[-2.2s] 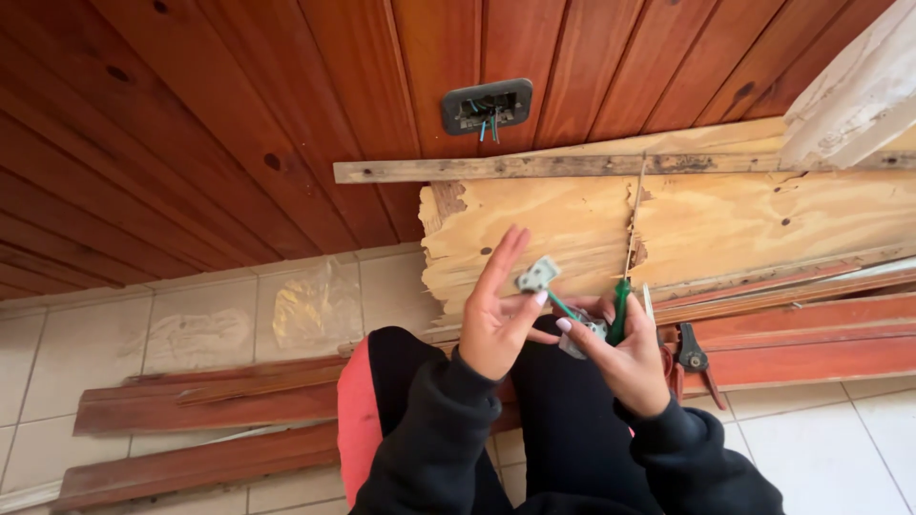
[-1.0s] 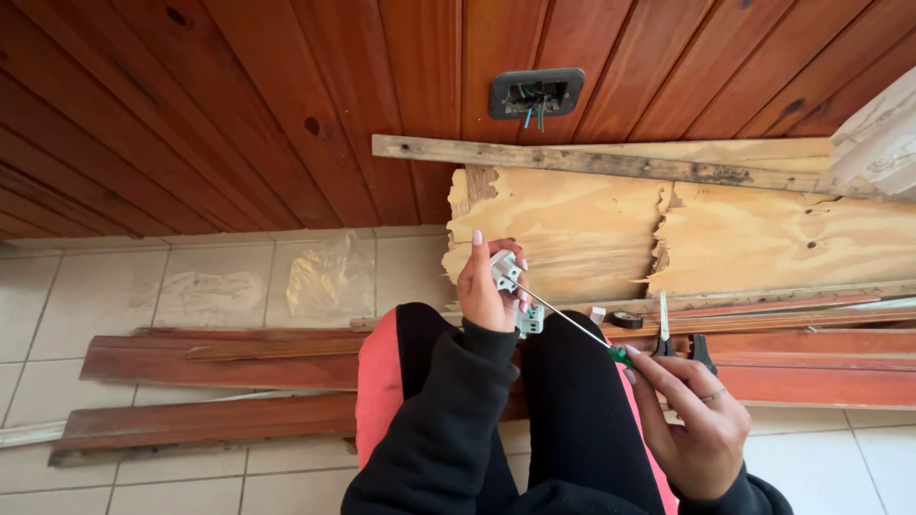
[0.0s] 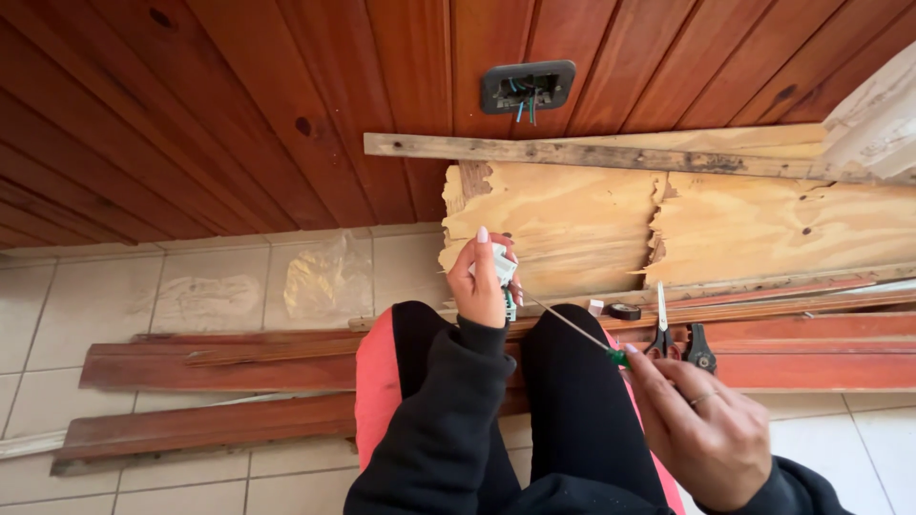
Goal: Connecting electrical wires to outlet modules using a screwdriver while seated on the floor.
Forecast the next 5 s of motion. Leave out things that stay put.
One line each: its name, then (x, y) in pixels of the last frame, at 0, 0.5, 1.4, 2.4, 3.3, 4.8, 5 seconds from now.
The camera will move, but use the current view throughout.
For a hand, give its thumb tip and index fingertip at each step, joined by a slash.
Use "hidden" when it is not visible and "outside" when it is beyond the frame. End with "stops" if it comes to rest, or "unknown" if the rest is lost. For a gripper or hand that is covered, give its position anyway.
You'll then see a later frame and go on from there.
green-handled screwdriver: (615, 356) (614, 355) (605, 344) (620, 329) (693, 317) (655, 315) (616, 330)
wired pair of white outlet modules: (502, 273) (505, 271) (496, 269) (482, 286) (548, 318) (532, 324) (508, 317)
left hand: (482, 236)/(511, 249) (487, 239)/(509, 248) (474, 235)/(501, 244) (428, 250)/(477, 249) (551, 319)/(550, 268) (513, 322)/(526, 291) (532, 355)/(502, 289)
right hand: (641, 375)/(634, 345) (624, 382)/(621, 360) (613, 365)/(619, 347) (627, 347)/(591, 344) (638, 357)/(667, 347) (615, 333)/(625, 325) (575, 340)/(588, 342)

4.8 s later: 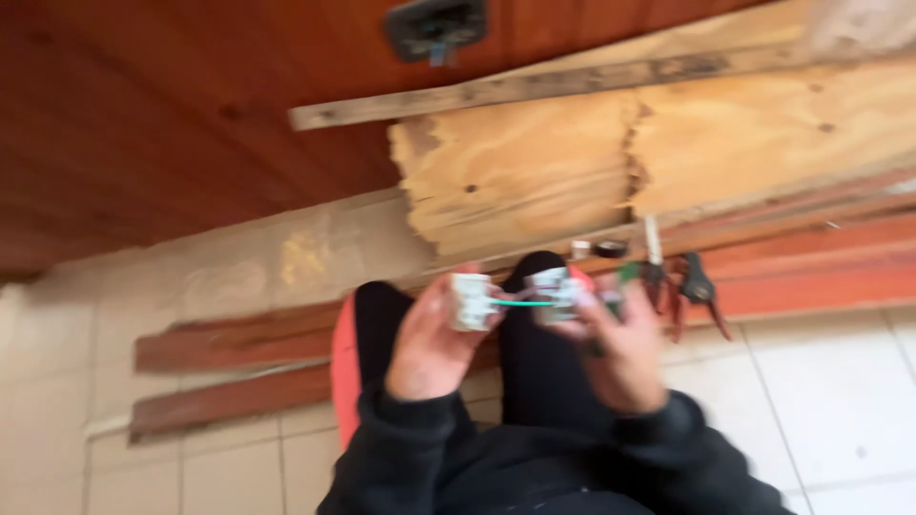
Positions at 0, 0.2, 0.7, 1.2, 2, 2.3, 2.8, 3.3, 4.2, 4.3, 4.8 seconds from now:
green-handled screwdriver: (627, 275) (584, 295) (560, 281) (627, 266) (635, 269) (662, 244) (540, 288) (527, 268) (561, 287) (560, 287) (599, 303)
wired pair of white outlet modules: (479, 302) (456, 296) (433, 292) (419, 288) (422, 291) (431, 294) (439, 302) (448, 303) (405, 300) (404, 302) (412, 280)
short blue wire: hidden (603, 282) (603, 282) (603, 282) (595, 281) (532, 270) (125, 389) (146, 363) (218, 351) (204, 353) (181, 388)
left hand: (447, 307)/(468, 267) (482, 335)/(448, 266) (441, 301)/(425, 277) (433, 301)/(420, 275) (426, 308)/(423, 279) (439, 321)/(434, 282) (446, 327)/(440, 288) (456, 332)/(448, 292) (409, 327)/(390, 284) (412, 330)/(387, 288) (424, 304)/(394, 270)
right hand: (579, 301)/(595, 288) (534, 313)/(555, 311) (533, 299)/(544, 285) (591, 280)/(622, 277) (610, 285)/(629, 283) (615, 269)/(646, 267) (487, 355)/(527, 327) (487, 345)/(522, 313) (525, 328)/(547, 325) (519, 331)/(545, 325) (553, 330)/(535, 303)

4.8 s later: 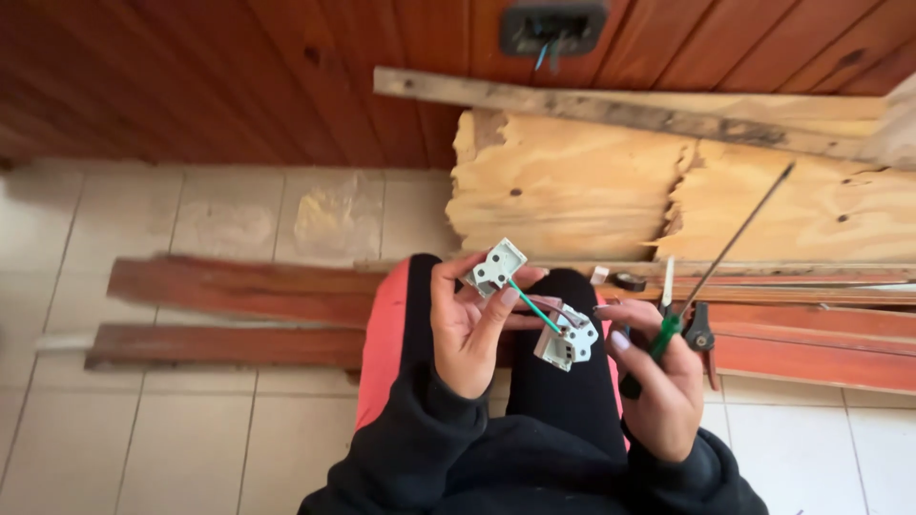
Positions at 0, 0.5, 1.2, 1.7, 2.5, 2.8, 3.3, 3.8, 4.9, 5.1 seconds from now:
green-handled screwdriver: (670, 328) (718, 354) (711, 316) (647, 308) (686, 353) (670, 347) (678, 337) (658, 376) (633, 406) (620, 396)
wired pair of white outlet modules: (502, 273) (553, 271) (529, 256) (457, 255) (498, 305) (497, 325) (487, 315) (506, 347) (510, 345) (508, 336)
short blue wire: (625, 333) (638, 336) (656, 341) (651, 339) (644, 336) (632, 331) (630, 312) (577, 365) (566, 363) (556, 352)
left hand: (511, 298)/(484, 260) (572, 303)/(537, 251) (543, 289)/(518, 235) (478, 282)/(445, 234) (489, 336)/(491, 280) (469, 340)/(497, 308) (457, 322)/(485, 303) (500, 378)/(497, 321) (502, 369)/(503, 322) (497, 358)/(500, 319)
right hand: (619, 345)/(604, 317) (678, 352)/(655, 325) (673, 326)/(658, 284) (614, 314)/(596, 284) (650, 348)/(640, 326) (640, 338)/(624, 318) (637, 334)/(632, 321) (589, 377)/(587, 365) (558, 365)/(563, 365) (549, 358)/(554, 353)

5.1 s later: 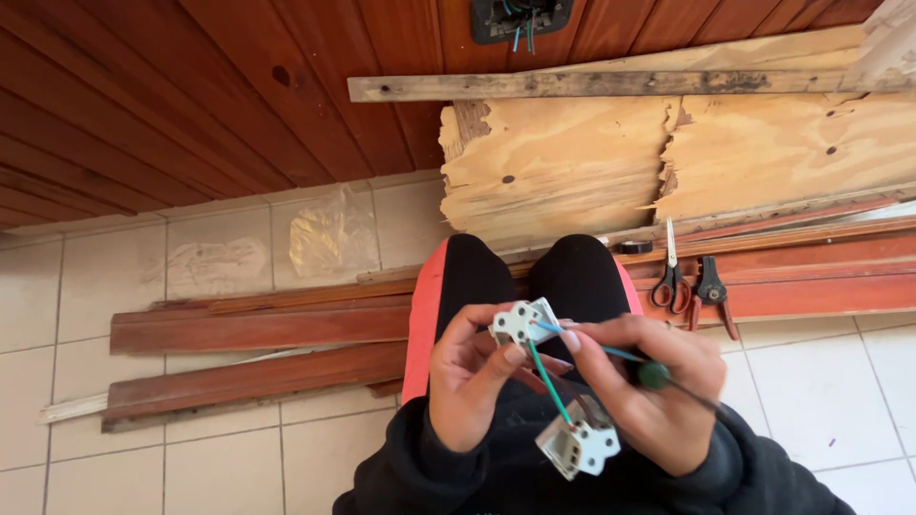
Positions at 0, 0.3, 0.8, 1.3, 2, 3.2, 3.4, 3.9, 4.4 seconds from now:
green-handled screwdriver: (654, 375) (643, 364) (625, 332) (603, 292) (584, 279) (573, 315) (569, 315) (569, 319) (587, 315)
wired pair of white outlet modules: (525, 329) (513, 324) (513, 317) (504, 293) (498, 285) (410, 279) (410, 279) (419, 281) (424, 285)
short blue wire: (580, 339) (560, 334) (556, 322) (535, 304) (528, 295) (446, 284) (446, 284) (448, 288) (452, 296)
left hand: (518, 354)/(514, 314) (511, 349)/(502, 305) (515, 343)/(501, 298) (508, 318)/(493, 265) (518, 311)/(485, 261) (440, 295)/(394, 260) (441, 295)/(396, 262) (442, 299)/(403, 267) (444, 302)/(413, 271)
right hand: (574, 347)/(578, 340) (560, 342)/(564, 336) (553, 330)/(550, 330) (556, 324)/(548, 299) (545, 316)/(548, 269) (602, 318)/(592, 308) (598, 320)/(587, 307) (609, 322)/(589, 325) (628, 328)/(614, 300)

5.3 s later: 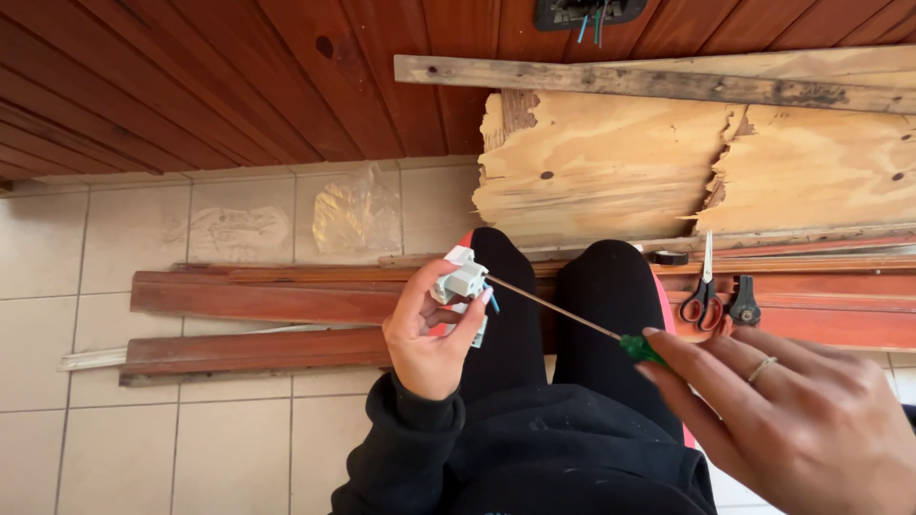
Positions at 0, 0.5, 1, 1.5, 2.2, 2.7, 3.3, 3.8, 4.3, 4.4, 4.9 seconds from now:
green-handled screwdriver: (634, 345) (644, 341) (655, 333) (735, 263) (592, 312) (587, 330) (609, 320) (628, 320) (643, 310) (654, 308) (710, 285)
wired pair of white outlet modules: (464, 282) (468, 280) (466, 277) (503, 293) (516, 283) (524, 290) (450, 256) (450, 251) (464, 240) (470, 237) (530, 205)
short blue wire: (492, 300) (495, 300) (506, 298) (543, 326) (544, 316) (542, 328) (492, 268) (492, 264) hidden hidden hidden
left hand: (486, 304)/(455, 266) (487, 302)/(461, 266) (492, 305)/(456, 260) (521, 330)/(492, 267) (524, 312)/(511, 254) (522, 315)/(522, 261) (486, 270)/(439, 237) (487, 263)/(441, 233) (491, 251)/(457, 225) (499, 249)/(466, 223) (551, 222)/(526, 194)
right hand: (668, 359)/(670, 327) (683, 360)/(688, 338) (695, 359)/(686, 318) (764, 296)/(740, 256) (578, 362)/(586, 314) (572, 381)/(584, 331) (613, 347)/(620, 312) (648, 337)/(654, 317) (672, 329)/(677, 300) (687, 331)/(689, 302) (729, 312)/(744, 283)

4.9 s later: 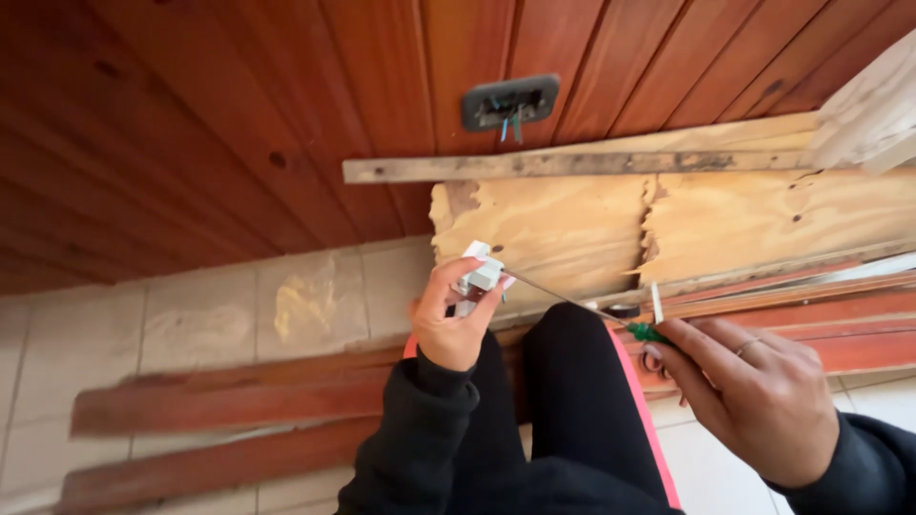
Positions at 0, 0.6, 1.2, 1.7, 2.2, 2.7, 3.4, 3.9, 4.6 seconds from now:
green-handled screwdriver: (640, 330) (621, 292) (587, 295) (597, 316) (601, 318) (619, 353) (598, 396) (710, 350) (610, 314)
wired pair of white outlet modules: (482, 273) (485, 237) (479, 236) (478, 250) (466, 255) (463, 269) (455, 299) (468, 309) (510, 333)
short blue wire: hidden (510, 240) (502, 233) (502, 249) (493, 257) (484, 275) (487, 300) (497, 322) (528, 345)
left hand: (503, 286)/(477, 265) (483, 252)/(466, 213) (469, 229)/(476, 208) (468, 241)/(475, 219) (462, 249)/(462, 226) (462, 265)/(463, 237) (444, 288)/(453, 259) (444, 290)/(471, 272) (497, 299)/(522, 290)
right hand: (658, 352)/(666, 326) (643, 299)/(643, 279) (621, 324)/(602, 291) (625, 320)/(612, 341) (624, 328)/(618, 306) (636, 377)/(627, 353) (630, 409)/(604, 409) (715, 358)/(690, 395) (526, 358)/(579, 366)

